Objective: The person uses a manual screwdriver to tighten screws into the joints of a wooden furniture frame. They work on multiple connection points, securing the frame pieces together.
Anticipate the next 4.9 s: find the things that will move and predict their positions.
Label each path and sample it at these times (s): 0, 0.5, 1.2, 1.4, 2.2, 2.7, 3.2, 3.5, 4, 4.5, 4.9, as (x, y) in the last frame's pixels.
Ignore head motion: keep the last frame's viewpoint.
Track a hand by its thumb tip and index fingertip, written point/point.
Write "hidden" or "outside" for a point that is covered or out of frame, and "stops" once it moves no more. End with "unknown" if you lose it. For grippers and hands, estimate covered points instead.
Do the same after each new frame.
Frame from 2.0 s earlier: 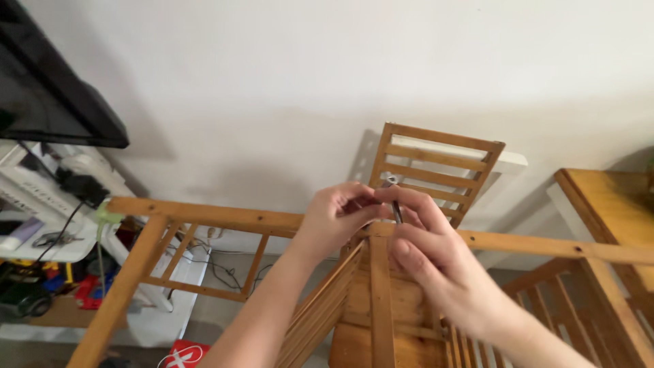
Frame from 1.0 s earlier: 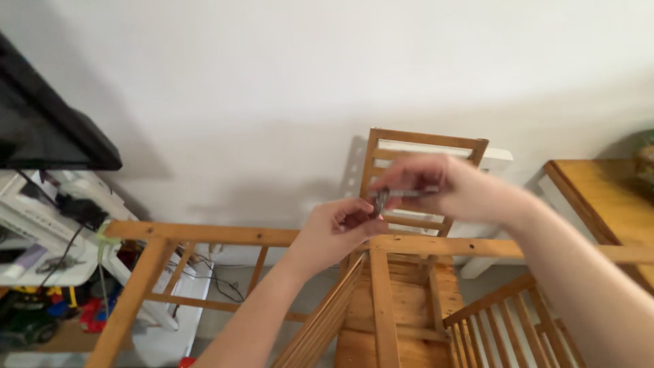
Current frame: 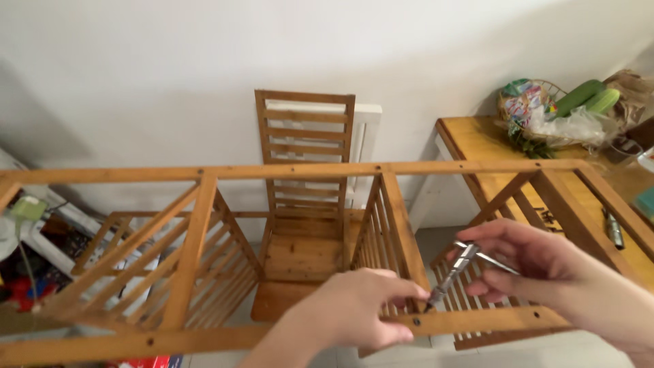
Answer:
metal L-shaped socket screwdriver: (470, 254) (457, 254) (463, 253) (455, 256) (440, 270) (449, 261) (457, 252) (455, 229) (420, 227) (388, 262) (415, 244)
small dark screw: (416, 321) (416, 321) (416, 321) (424, 306) (426, 301) (431, 291) (435, 282) hidden hidden hidden (429, 287)
left hand: (408, 340)/(426, 297) (412, 321)/(428, 284) (414, 319)/(430, 283) (414, 318)/(429, 282) (413, 313)/(418, 263) (419, 318)/(420, 292) (432, 297)/(433, 284) (434, 302)/(436, 298) (427, 304)/(426, 294) (419, 318)/(419, 299) (427, 311)/(419, 288)
right hand: (491, 275)/(467, 240) (470, 270)/(450, 240) (473, 273)/(450, 239) (468, 279)/(452, 250) (424, 272)/(437, 266) (413, 266)/(427, 274) (523, 227)/(512, 213) (422, 233)/(425, 203) (418, 261)/(390, 225) (405, 288)/(353, 274) (439, 219)/(409, 240)

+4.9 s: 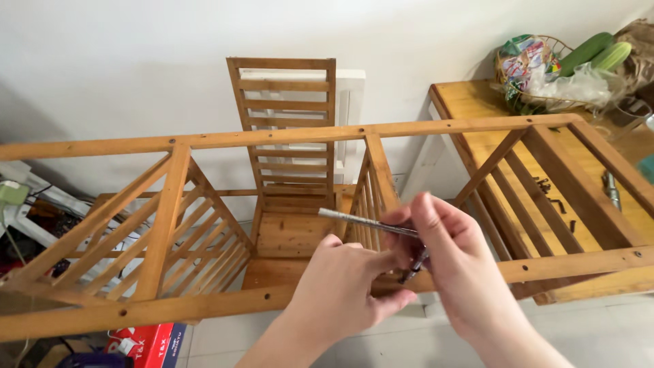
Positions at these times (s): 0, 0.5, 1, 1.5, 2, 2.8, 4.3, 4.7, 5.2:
metal L-shaped socket screwdriver: (393, 229) (432, 279) (440, 293) (469, 280) (458, 265) (443, 246) (363, 244) (387, 331) (459, 203)
left hand: (408, 300)/(400, 275) (421, 301)/(411, 274) (418, 296)/(405, 265) (415, 302)/(398, 271) (413, 291)/(409, 264) (410, 296)/(407, 263) (413, 312)/(399, 278) (395, 314)/(396, 280) (399, 312)/(410, 268)
right hand: (420, 201)/(388, 224) (413, 225)/(430, 265) (405, 219)/(408, 198) (388, 286)/(375, 261) (397, 273)/(410, 246) (406, 228)/(435, 244) (384, 239)/(358, 238) (404, 321)/(380, 332) (482, 205)/(452, 199)

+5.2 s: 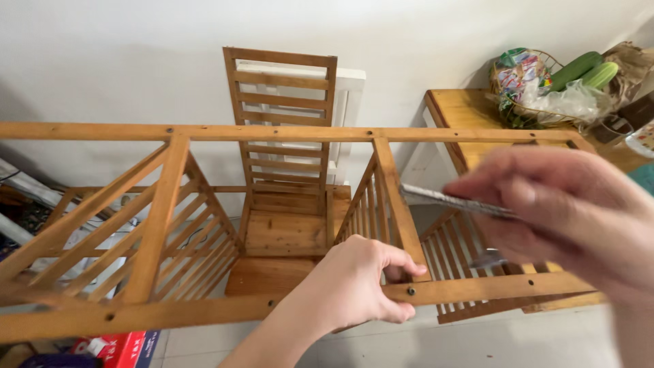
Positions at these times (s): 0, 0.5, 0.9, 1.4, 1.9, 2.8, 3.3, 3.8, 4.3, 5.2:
metal L-shaped socket screwdriver: (480, 208) (515, 197) (503, 200) (505, 206) (514, 209) (476, 210) (486, 214) (534, 190) (527, 196) (492, 211)
small dark screw: (411, 291) (419, 279) (417, 271) (413, 261) stops
left hand: (410, 318)/(418, 273) (412, 289)/(419, 284) (405, 282)/(413, 276) (406, 269)/(408, 265) (440, 286)/(438, 282) (490, 314)/(496, 305) (483, 308)/(469, 303) (398, 259)/(398, 247) (404, 286)/(398, 284) (411, 301)/(404, 299)
right hand: (506, 210)/(472, 203) (532, 198)/(515, 190) (518, 202)/(503, 196) (520, 208)/(500, 198) (526, 212)/(514, 204) (486, 217)/(477, 205) (499, 220)/(489, 209) (546, 186)/(538, 185) (538, 199)/(528, 194) (495, 190)/(515, 250)

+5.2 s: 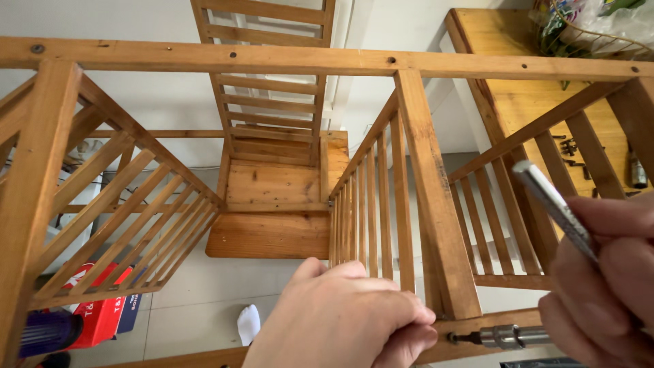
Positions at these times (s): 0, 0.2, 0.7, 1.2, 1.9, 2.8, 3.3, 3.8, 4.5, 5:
metal L-shaped socket screwdriver: (577, 233) (542, 232) (458, 264) (393, 300) hidden (496, 352) (475, 366) outside (393, 363) (406, 351)
left hand: (424, 345)/(414, 337) (421, 342)/(412, 334) (428, 334)/(420, 331) (426, 315)/(410, 297) (407, 329)/(412, 314) (429, 304)/(421, 303) (400, 316)/(406, 298) (361, 319)/(371, 307) (361, 318)/(370, 309) (343, 321)/(355, 309)
right hand: (583, 195)/(624, 312) (592, 241)/(540, 207) (514, 283)/(490, 249) (446, 325)/(409, 296) outside (508, 282)/(530, 212) (456, 314)/(455, 258) (392, 320)/(427, 250) (411, 320)/(384, 302) outside

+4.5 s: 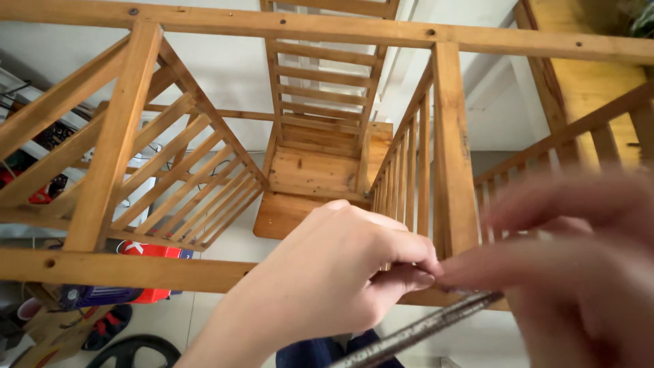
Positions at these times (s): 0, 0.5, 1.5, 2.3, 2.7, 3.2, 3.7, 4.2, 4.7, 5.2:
metal L-shaped socket screwdriver: (450, 315) (464, 306) (495, 286) hidden hidden (488, 278) (502, 308) (503, 282) (489, 279) (513, 267)
slatted wooden shelf panel: (407, 184) (407, 184) (407, 184) (407, 184) (407, 184) (407, 184) (407, 184) (407, 184) (382, 210) (405, 200)
large wooden rack frame: (312, 153) (312, 153) (312, 153) (312, 153) (312, 153) (312, 153) (312, 153) (312, 153) (312, 153) (293, 166)
small dark screw: hidden hidden (434, 305) (431, 283) (431, 288) (430, 293) (433, 311) (445, 321) (426, 339) (449, 286)
left hand: (412, 284)/(421, 277) (394, 283)/(407, 275) (369, 309)/(429, 277) (368, 296)/(426, 255) (355, 308)/(424, 277) (371, 301)/(444, 269) (375, 312)/(462, 274) (429, 361)/(403, 322) (396, 269)/(376, 222) (431, 253)/(422, 219)
right hand: (469, 283)/(448, 259) outside/(477, 361) (525, 367)/outside (508, 347)/(543, 324) (500, 325)/(529, 339) (480, 309)/(466, 264) (467, 323)/(488, 313) (470, 305)/(497, 297) (454, 311)/(487, 257) (470, 274)/(501, 255)

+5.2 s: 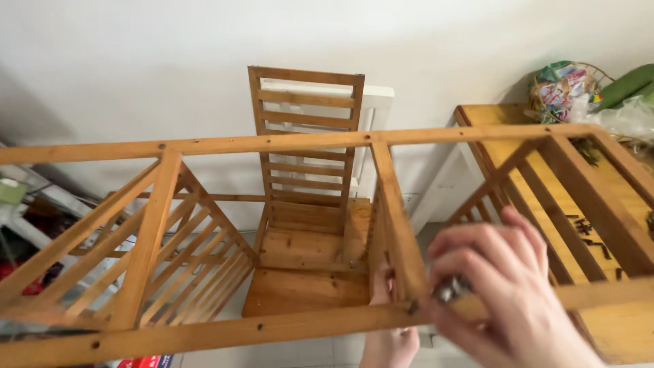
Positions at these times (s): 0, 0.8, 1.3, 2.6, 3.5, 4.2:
metal L-shaped socket screwdriver: (452, 289) (470, 230) (458, 240) (457, 199) (416, 226) (421, 267)
slatted wooden shelf panel: (382, 250) (409, 215) (416, 210) (511, 205) (516, 231) (510, 215)
large wooden rack frame: (291, 230) (317, 206) (315, 206) (321, 193) (310, 206) (312, 203)
small dark screw: (412, 310) (427, 259) (420, 260) (427, 251) hidden hidden
left hand: (413, 297)/(402, 267) (418, 263)/(413, 228) (424, 269)/(416, 239) (425, 283)/(432, 274) (424, 292)/(427, 277) (429, 280)/(423, 275)
right hand: (427, 300)/(442, 281) (449, 245)/(460, 225) (433, 250)/(448, 237) (458, 211)/(461, 205) (459, 206)/(394, 222) (464, 224)/(449, 247)

